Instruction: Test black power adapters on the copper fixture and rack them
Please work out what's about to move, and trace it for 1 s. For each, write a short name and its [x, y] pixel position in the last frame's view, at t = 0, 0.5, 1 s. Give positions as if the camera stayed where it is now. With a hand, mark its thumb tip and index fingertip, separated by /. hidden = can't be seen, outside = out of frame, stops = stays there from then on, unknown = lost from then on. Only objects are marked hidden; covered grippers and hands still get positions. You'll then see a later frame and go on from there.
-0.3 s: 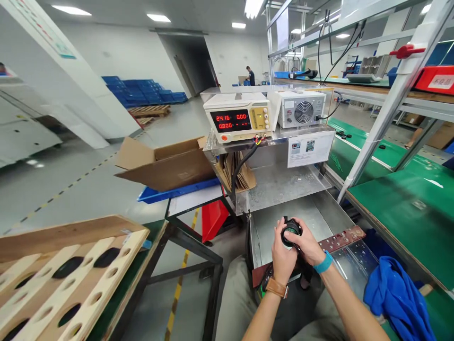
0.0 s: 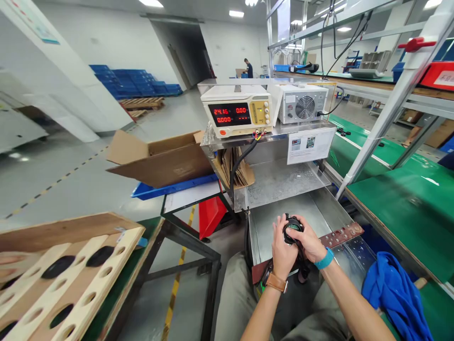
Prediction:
black cylindrical adapter with cable: [293, 230] [287, 216] [286, 221]
left hand: [292, 237]/[290, 221] [319, 273]/[319, 267] [276, 218]/[275, 223]
right hand: [287, 231]/[293, 218] [286, 212]/[287, 212] [285, 223]/[286, 219]

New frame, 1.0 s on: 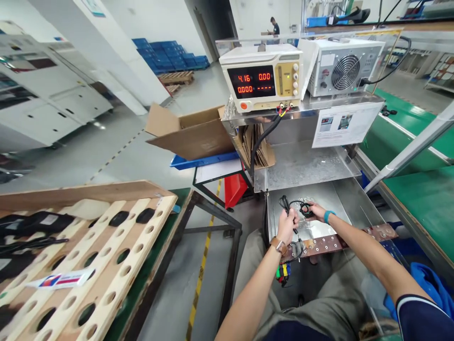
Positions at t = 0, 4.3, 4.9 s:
left hand: [295, 206]/[293, 210] [307, 228]/[304, 231] [304, 227]/[302, 231]

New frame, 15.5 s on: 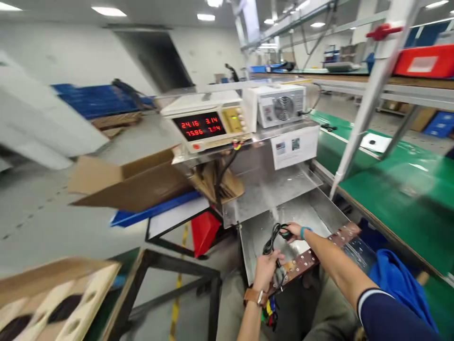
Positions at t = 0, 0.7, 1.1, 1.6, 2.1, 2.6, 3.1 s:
left hand: [280, 248]/[281, 253] [277, 248]/[279, 253] [277, 246]/[279, 253] [276, 248]/[277, 255] [271, 238]/[274, 246] [277, 235]/[277, 226] [289, 242]/[280, 225]
right hand: [278, 226]/[280, 227] [280, 228]/[283, 225] [279, 226]/[283, 223] [279, 227]/[282, 225] [280, 226]/[283, 224] [286, 210]/[280, 227] [276, 219]/[274, 229]

